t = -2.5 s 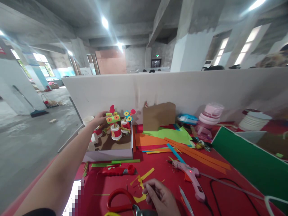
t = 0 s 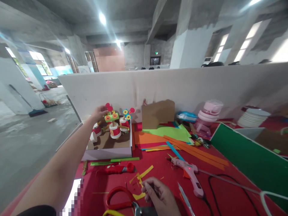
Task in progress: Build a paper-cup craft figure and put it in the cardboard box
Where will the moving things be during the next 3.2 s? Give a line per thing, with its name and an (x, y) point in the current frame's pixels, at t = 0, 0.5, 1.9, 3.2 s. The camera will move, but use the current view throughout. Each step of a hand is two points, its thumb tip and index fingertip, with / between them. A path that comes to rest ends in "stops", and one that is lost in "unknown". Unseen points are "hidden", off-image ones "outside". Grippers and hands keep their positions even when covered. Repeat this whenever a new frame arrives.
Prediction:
left hand: (110, 112)/(109, 109) (112, 110)/(110, 109) (107, 123)/(104, 115) unknown

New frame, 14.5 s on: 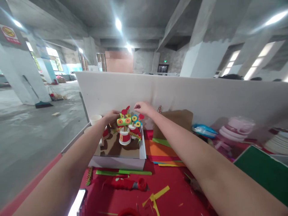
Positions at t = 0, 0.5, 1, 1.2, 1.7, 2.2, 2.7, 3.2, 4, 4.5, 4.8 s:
yellow-headed paper-cup figure: (123, 120) (123, 119) (123, 119) (123, 119) (123, 119) (123, 120) (123, 121) (122, 122) (119, 126) stops
blue-headed paper-cup figure: (135, 127) (135, 127) (135, 127) (135, 127) (135, 127) (135, 127) (135, 127) (135, 127) (134, 139) (137, 126) (139, 126)
right hand: (135, 110)/(134, 110) (131, 112)/(133, 115) (126, 119)/(129, 119) (125, 118)/(129, 119) (126, 116)/(128, 117) (125, 116)/(128, 118) (135, 124)/(134, 121) (143, 143)/(131, 132) (136, 136)/(133, 132) (137, 126)/(135, 124) (139, 127)/(137, 121)

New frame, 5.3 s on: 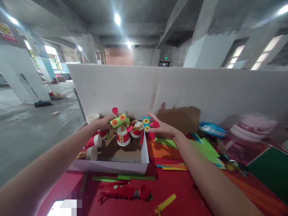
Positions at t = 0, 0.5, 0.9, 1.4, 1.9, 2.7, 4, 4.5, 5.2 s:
yellow-headed paper-cup figure: (116, 127) (117, 123) (119, 120) (120, 127) stops
green-headed paper-cup figure: (122, 131) (122, 131) (122, 131) (122, 131) (122, 131) (127, 132) (133, 133) stops
left hand: (117, 127)/(121, 123) (120, 119)/(120, 119) (122, 115)/(121, 115) (113, 117)/(111, 111) (116, 175)/(114, 181) (125, 137)/(125, 133) (128, 136)/(129, 129) (125, 147)/(125, 139) outside
right hand: (147, 130)/(147, 114) (147, 121)/(150, 117) (146, 114)/(148, 117) (150, 118)/(152, 122) (140, 130)/(139, 132) (126, 137)/(133, 128) (153, 139)/(153, 134) (182, 173)/(177, 169) outside

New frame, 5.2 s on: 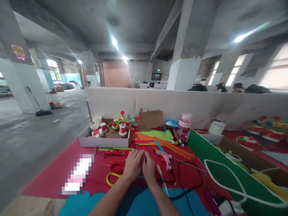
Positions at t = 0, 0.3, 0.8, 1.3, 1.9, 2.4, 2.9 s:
yellow paper strip: (137, 157) (137, 157) (137, 157) (137, 157) (137, 157) (135, 160) (145, 152)
left hand: (142, 159)/(146, 150) (143, 159)/(146, 150) (140, 159)/(144, 148) (124, 154)/(129, 150) (133, 160)/(134, 160) (134, 156)/(137, 157) (134, 164)/(135, 164)
right hand: (144, 154)/(141, 157) (144, 156)/(141, 158) (145, 152)/(143, 154) (141, 148)/(139, 151) (144, 151)/(142, 153) (133, 160)/(133, 153) (143, 151)/(140, 154)

